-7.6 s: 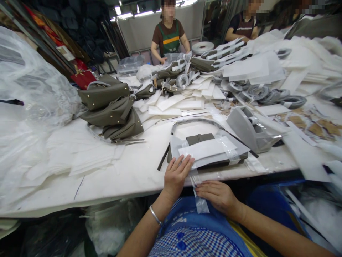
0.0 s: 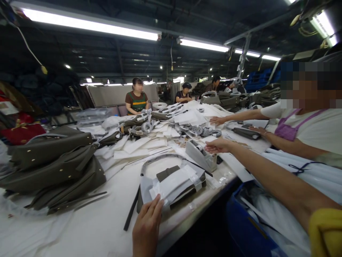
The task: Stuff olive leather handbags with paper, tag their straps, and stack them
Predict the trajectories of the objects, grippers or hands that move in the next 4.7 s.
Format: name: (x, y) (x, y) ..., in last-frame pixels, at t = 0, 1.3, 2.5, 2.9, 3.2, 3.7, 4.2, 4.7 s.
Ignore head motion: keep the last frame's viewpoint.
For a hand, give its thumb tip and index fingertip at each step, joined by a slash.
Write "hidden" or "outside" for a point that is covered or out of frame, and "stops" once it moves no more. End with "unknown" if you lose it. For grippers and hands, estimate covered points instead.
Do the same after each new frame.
right hand: (203, 142)/(205, 148) (229, 165)/(228, 165) (159, 188)/(159, 188) (156, 190)/(158, 186) (155, 186)/(155, 180) (151, 185)/(150, 179) (148, 168)/(149, 173) (148, 185)/(148, 180)

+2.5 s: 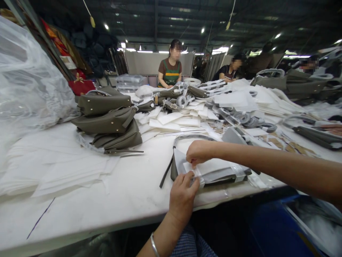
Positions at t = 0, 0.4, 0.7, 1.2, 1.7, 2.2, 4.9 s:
right hand: (194, 165)/(194, 165) (191, 165)/(192, 163) (188, 161)/(188, 156) (186, 159)/(183, 154) (184, 143)/(182, 148) (182, 158)/(181, 154) (294, 141)/(298, 140)

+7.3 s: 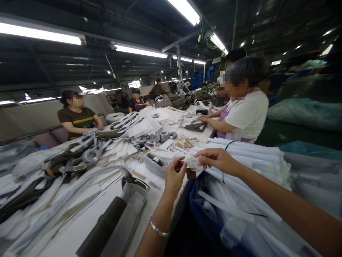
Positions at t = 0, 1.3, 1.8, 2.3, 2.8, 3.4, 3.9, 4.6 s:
brown hang tag with string: (192, 167) (180, 173) (185, 187) (175, 183) (170, 183) (169, 190) (174, 194) (148, 247)
left hand: (188, 163)/(185, 158) (174, 165)/(175, 158) (172, 167)/(175, 168) (166, 161)/(170, 162) (165, 163)/(167, 159) (162, 167)/(164, 162) (159, 169)/(161, 164) (101, 225)/(108, 211)
right hand: (200, 159)/(193, 158) (186, 168)/(182, 166) (185, 170)/(181, 170) (184, 167)/(181, 166) (180, 177)/(177, 174) (180, 179)/(176, 174) (176, 185)/(168, 175) (144, 215)/(140, 220)

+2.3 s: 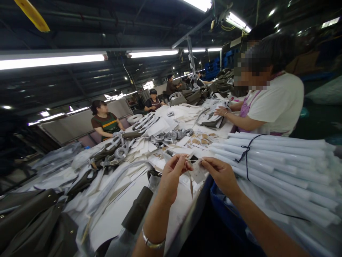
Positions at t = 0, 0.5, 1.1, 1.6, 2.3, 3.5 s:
brown hang tag with string: (194, 176) (190, 176) (189, 182) (194, 185) (175, 224) outside
left hand: (185, 157)/(188, 157) (184, 158)/(186, 155) (182, 162)/(183, 157) (179, 163)/(181, 159) (140, 202)/(143, 194) outside/(70, 251)
right hand: (202, 163)/(199, 162) (199, 171)/(196, 168) (199, 173)/(195, 169) (195, 178)/(188, 169) (169, 201)/(166, 205) (107, 255)/(101, 256)

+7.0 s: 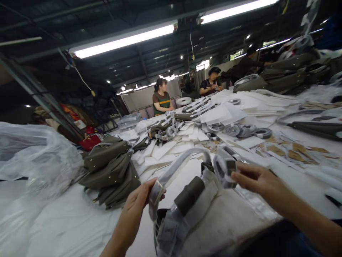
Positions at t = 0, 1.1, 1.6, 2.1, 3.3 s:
olive leather handbag with white wrapping: (187, 207) (190, 237) (168, 203) (183, 205) (172, 231)
coiled strap wrapped in plastic: hidden (174, 186) (166, 169) (171, 173) (160, 183)
thin brown paper strip: hidden hidden (207, 162) hidden (165, 186)
left hand: (147, 184)/(158, 181) (170, 179)/(174, 183) (158, 168)/(160, 170) (166, 176)/(166, 182) (163, 180)/(166, 183)

